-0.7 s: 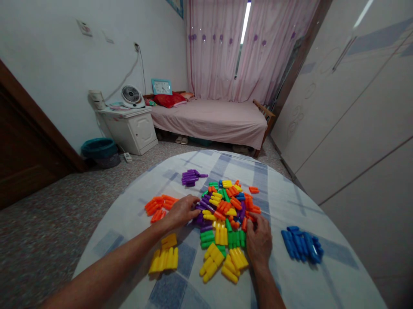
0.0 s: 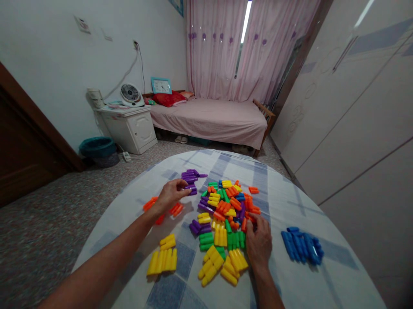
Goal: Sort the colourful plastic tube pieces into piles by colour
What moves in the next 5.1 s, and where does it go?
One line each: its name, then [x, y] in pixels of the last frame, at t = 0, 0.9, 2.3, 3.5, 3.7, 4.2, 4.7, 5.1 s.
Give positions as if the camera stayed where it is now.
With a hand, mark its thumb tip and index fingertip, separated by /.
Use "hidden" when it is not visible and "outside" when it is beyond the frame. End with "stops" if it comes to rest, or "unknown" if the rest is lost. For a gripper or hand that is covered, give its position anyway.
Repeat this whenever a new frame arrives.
purple tube piece: [195, 228] [195, 227] [180, 178] stops
yellow tube piece: [204, 218] [204, 218] [204, 218] [148, 249] stops
yellow tube piece: [214, 199] [214, 199] [214, 199] [214, 199] [214, 199] [214, 199] [212, 196] [155, 226]
left hand: [192, 191]/[188, 188] [195, 228]/[199, 216] [200, 205]/[201, 204] [147, 243]/[152, 238] [147, 244]/[151, 240] [196, 214]/[201, 207] [213, 199]/[215, 195] [164, 220]/[166, 224]

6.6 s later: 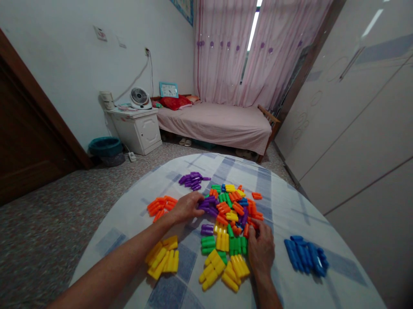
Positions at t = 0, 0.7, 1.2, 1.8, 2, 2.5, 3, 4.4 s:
purple tube piece: [208, 209] [200, 215] [202, 213] [204, 177] [206, 177] stops
orange tube piece: [214, 193] [214, 193] [214, 193] [214, 193] [214, 193] [214, 193] [214, 193] [169, 195]
left hand: [202, 211]/[204, 203] [197, 210]/[198, 208] [200, 219]/[205, 209] [202, 184]/[202, 177] [203, 185]/[204, 180] [195, 174]/[193, 173] [216, 197]/[214, 193] [175, 192]/[175, 189]

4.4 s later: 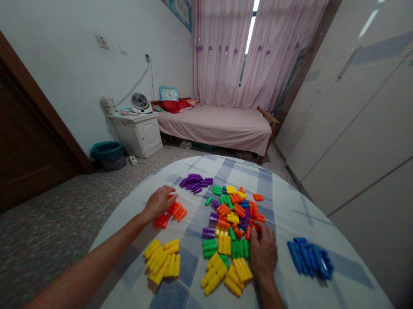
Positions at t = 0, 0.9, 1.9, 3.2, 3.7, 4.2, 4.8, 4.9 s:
green tube piece: [217, 191] [217, 190] [220, 191] [229, 179] stops
yellow tube piece: [231, 190] [231, 190] [231, 190] [235, 192] [225, 184] [161, 232] [166, 239] [166, 239]
left hand: [176, 195]/[175, 192] [214, 190]/[217, 187] [219, 196]/[221, 190] [234, 194]/[234, 189] [225, 192]/[226, 182] [161, 239]/[164, 227] [148, 217]/[141, 212] [154, 212]/[152, 210]

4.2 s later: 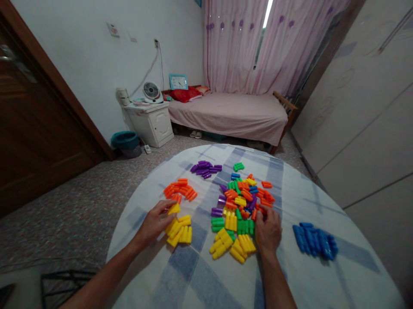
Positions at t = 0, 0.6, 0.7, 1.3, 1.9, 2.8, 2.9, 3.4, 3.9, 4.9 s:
yellow tube piece: [250, 182] [250, 182] [250, 182] [250, 182] [250, 182] [250, 182] [250, 182] [250, 182] [250, 182] [247, 191]
left hand: [175, 214]/[177, 205] [163, 196]/[157, 193] [168, 193]/[166, 192] [208, 215]/[210, 205] [221, 203]/[223, 197] [222, 200]/[225, 195] stops
right hand: [260, 212]/[259, 207] [259, 212]/[258, 207] [259, 212]/[258, 207] [260, 212]/[257, 207] [260, 211]/[259, 207] [278, 189]/[279, 185] [274, 185]/[274, 180] [263, 187]/[261, 183] [262, 197]/[261, 194] [249, 188]/[248, 186]

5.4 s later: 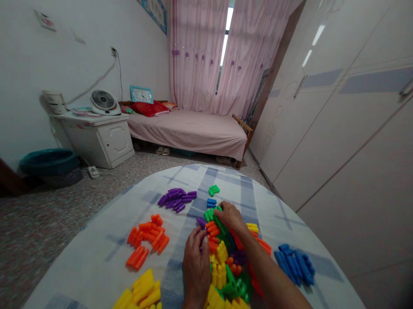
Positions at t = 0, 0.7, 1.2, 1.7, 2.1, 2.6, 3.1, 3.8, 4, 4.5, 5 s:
green tube piece: [219, 211] [222, 194] [226, 195] stops
blue tube piece: [212, 203] [212, 203] [209, 202] [263, 220] [271, 234] [275, 237] stops
blue tube piece: [239, 224] [239, 224] [239, 224] [239, 224] [239, 224] [255, 227] [289, 239] [290, 243] stops
blue tube piece: hidden [230, 240] [230, 240] [230, 240] [230, 240] [230, 240] [230, 240] [231, 238] [233, 236] [265, 236] [284, 247]
right hand: [217, 209]/[218, 208] [229, 187]/[227, 187] [206, 204]/[210, 198] [263, 223]/[261, 215] [261, 231]/[260, 225] [251, 228]/[246, 220] [281, 235]/[280, 234] [232, 242]/[233, 238] [234, 237]/[233, 236] [271, 235]/[264, 235] [285, 249]/[282, 244]

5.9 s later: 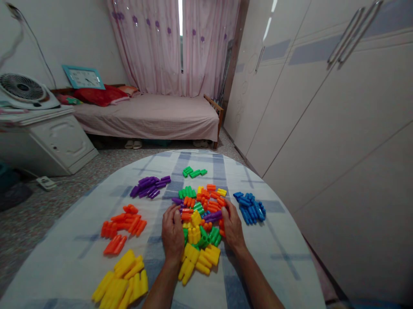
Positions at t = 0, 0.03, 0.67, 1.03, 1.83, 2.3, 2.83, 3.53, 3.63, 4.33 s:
orange tube piece: [187, 216] [187, 216] [187, 216] [187, 216] [188, 202] [156, 180] [196, 205] [210, 207] [210, 206] [111, 212]
purple tube piece: hidden hidden hidden [177, 215] [177, 208] [147, 181] [205, 207] [213, 214] stops
left hand: [176, 211]/[180, 207] [175, 211]/[180, 207] [177, 218]/[180, 211] [175, 223]/[175, 212] [177, 212]/[176, 211] [158, 187]/[155, 189] [208, 210]/[204, 207] [216, 206]/[214, 206] [216, 201]/[213, 203] [113, 206]/[114, 213]
right hand: [225, 207]/[224, 200] [226, 208]/[224, 200] [232, 207]/[225, 201] [231, 207]/[225, 202] [228, 208]/[225, 202] [226, 209]/[224, 202] [221, 211]/[217, 205] [216, 218]/[215, 215] [215, 218]/[215, 217] [215, 216]/[213, 213]

